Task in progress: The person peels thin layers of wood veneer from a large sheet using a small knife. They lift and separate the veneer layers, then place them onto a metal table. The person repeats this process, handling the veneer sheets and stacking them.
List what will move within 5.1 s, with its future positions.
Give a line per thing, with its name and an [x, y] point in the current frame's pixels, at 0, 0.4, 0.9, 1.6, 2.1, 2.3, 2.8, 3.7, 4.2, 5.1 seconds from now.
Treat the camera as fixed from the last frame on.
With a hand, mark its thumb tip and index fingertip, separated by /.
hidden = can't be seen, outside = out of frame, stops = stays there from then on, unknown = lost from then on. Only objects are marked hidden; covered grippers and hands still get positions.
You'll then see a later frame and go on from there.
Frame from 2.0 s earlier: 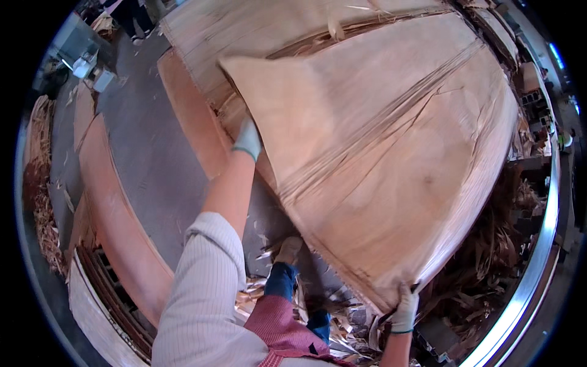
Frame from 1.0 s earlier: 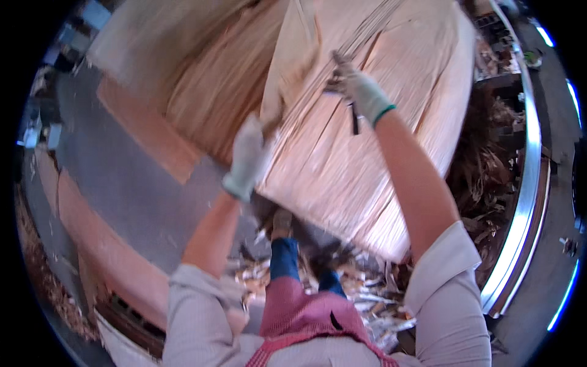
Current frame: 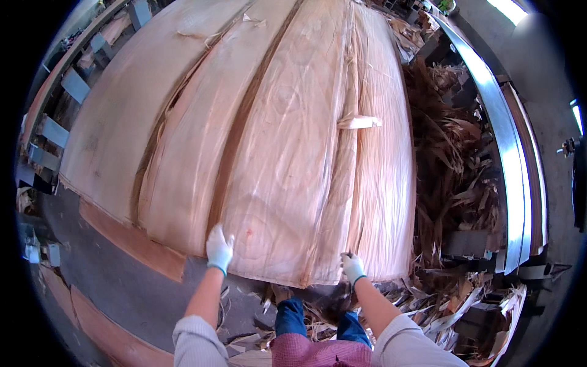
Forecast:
thin wood veneer sheet: [295, 142] [293, 160] [321, 159] [314, 163] [313, 162] [334, 152] [411, 189] [516, 187] [485, 176] [433, 120]
small black knife: [349, 255] [350, 234] [345, 227] [345, 230] [346, 225] [371, 245] [451, 295] [556, 242] [542, 217] [485, 164]
left hand: [232, 238]/[220, 226] [233, 217]/[215, 210] [335, 227]/[320, 231] [302, 223]/[283, 215] [296, 221]/[285, 220] [315, 243]/[305, 240] [402, 308]/[395, 304] [528, 283]/[524, 287] [478, 208]/[477, 212] [456, 155]/[452, 161]
right hand: [341, 253]/[340, 254] [340, 232]/[344, 235] [333, 229]/[343, 228] [337, 224]/[339, 228] [337, 225]/[347, 228] [360, 244]/[368, 243] [443, 299]/[448, 295] [551, 249]/[555, 244] [541, 217]/[540, 219] [484, 164]/[484, 167]

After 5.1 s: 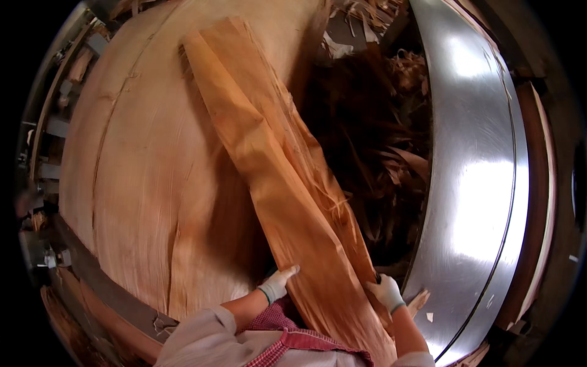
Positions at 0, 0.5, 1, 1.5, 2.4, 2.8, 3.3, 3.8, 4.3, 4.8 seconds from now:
thin wood veneer sheet: [292, 193] [321, 197] [310, 184] [308, 173] [348, 301] [307, 252] [273, 206] [179, 168] [195, 130] [173, 125]
small black knife: [379, 279] [459, 308] [461, 349] [453, 366] outside outside [457, 198] outside outside outside
left hand: [295, 267]/[299, 266] [336, 314]/[354, 300] [269, 292]/[292, 290] [231, 130]/[254, 125] [167, 120]/[188, 111] [124, 184]/[136, 166] [131, 253]/[134, 233] [138, 273]/[140, 255] [165, 239]/[167, 226] [155, 218]/[158, 208]
right hand: [368, 283]/[377, 280] [440, 322]/[449, 314] [440, 359]/[457, 352] outside outside outside [466, 209]/[484, 184] outside outside outside

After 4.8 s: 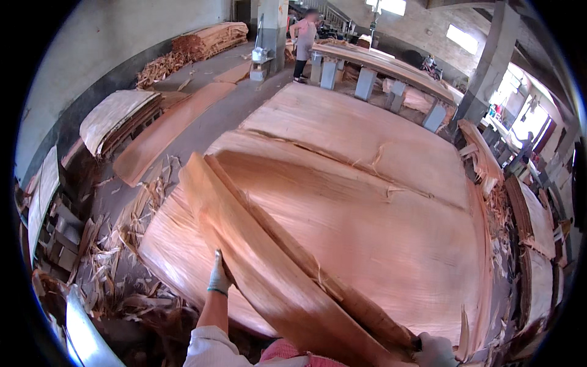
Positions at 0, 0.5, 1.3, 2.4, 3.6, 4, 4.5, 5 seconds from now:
thin wood veneer sheet: [289, 280] [287, 262] [328, 222] [331, 231] [324, 239] [331, 242] [331, 245] [316, 265]
small black knife: [416, 343] [421, 316] [413, 205] [356, 286] [353, 268] [372, 275] [363, 230] [364, 250]
left hand: [217, 252]/[230, 248] [326, 278]/[339, 281] [333, 261]/[342, 263] [305, 285]/[307, 291] [300, 250]/[302, 246] [313, 258]/[314, 257] [308, 271]/[308, 264] [295, 225]/[298, 219]
right hand: [414, 351]/[420, 345] [421, 324]/[427, 318] [414, 216]/[419, 209] [353, 287]/[355, 290] [356, 270]/[358, 268] [371, 277]/[373, 274] [366, 231]/[367, 226] [365, 250]/[365, 248]

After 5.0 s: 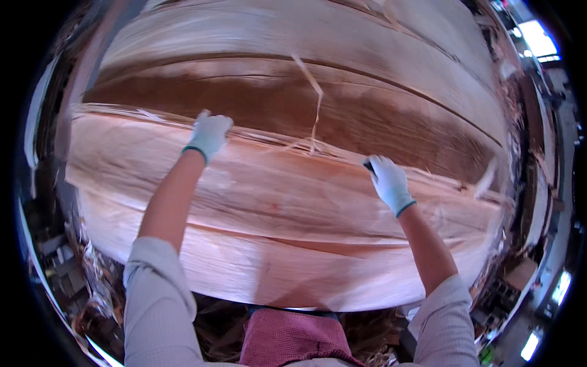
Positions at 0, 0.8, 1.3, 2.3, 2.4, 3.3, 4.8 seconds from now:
thin wood veneer sheet: [284, 183] [120, 172] stops
small black knife: [369, 166] [335, 329] outside [86, 284] [74, 271] [75, 228] hidden
left hand: [222, 135]/[226, 121] [262, 339]/[261, 327] [211, 364]/[209, 358] unknown
right hand: [370, 167]/[371, 162] [331, 336]/[332, 327] outside [86, 290]/[92, 285] [75, 279]/[80, 274] [73, 230]/[79, 233] [86, 207]/[90, 207]

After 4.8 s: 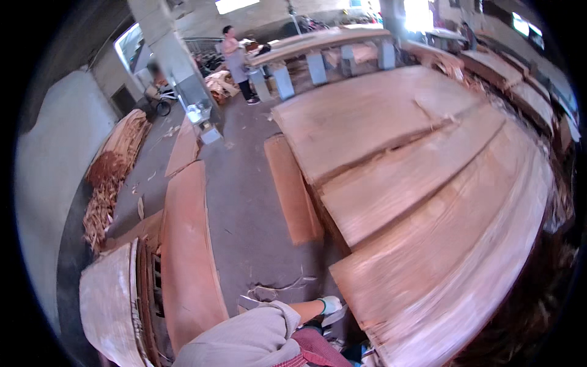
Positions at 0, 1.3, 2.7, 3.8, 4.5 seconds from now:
thin wood veneer sheet: [459, 248] [466, 264] [481, 277] [449, 278] [444, 279]
left hand: [341, 311]/[337, 308] [349, 271]/[349, 265] [403, 279]/[403, 274] [358, 263]/[353, 255] [376, 330]/[386, 313]
right hand: outside outside outside outside [393, 324]/[396, 324]

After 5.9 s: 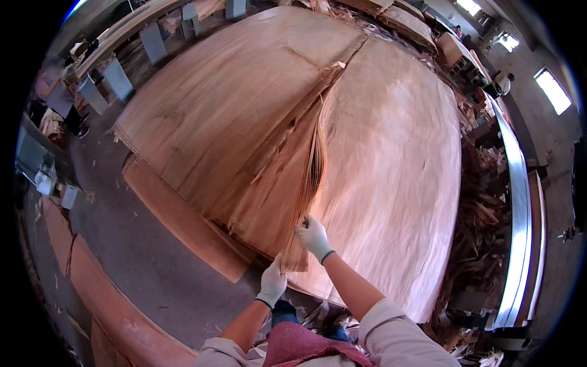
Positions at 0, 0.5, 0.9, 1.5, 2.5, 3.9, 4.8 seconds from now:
thin wood veneer sheet: [367, 170] [382, 177] [394, 183] stops
small black knife: [304, 221] [358, 247] [369, 266] [355, 299] hidden [254, 243] [334, 136]
left hand: [282, 269]/[283, 253] [320, 281]/[327, 269] [336, 288]/[336, 286] [275, 318]/[270, 315] [220, 364]/[221, 357] [144, 184]/[148, 185] [257, 61]/[257, 65]
right hand: [295, 226]/[301, 224] [346, 248]/[349, 244] [360, 265]/[364, 262] [350, 301]/[352, 302] [310, 334]/[307, 325] [244, 241]/[251, 242] [330, 135]/[332, 141]

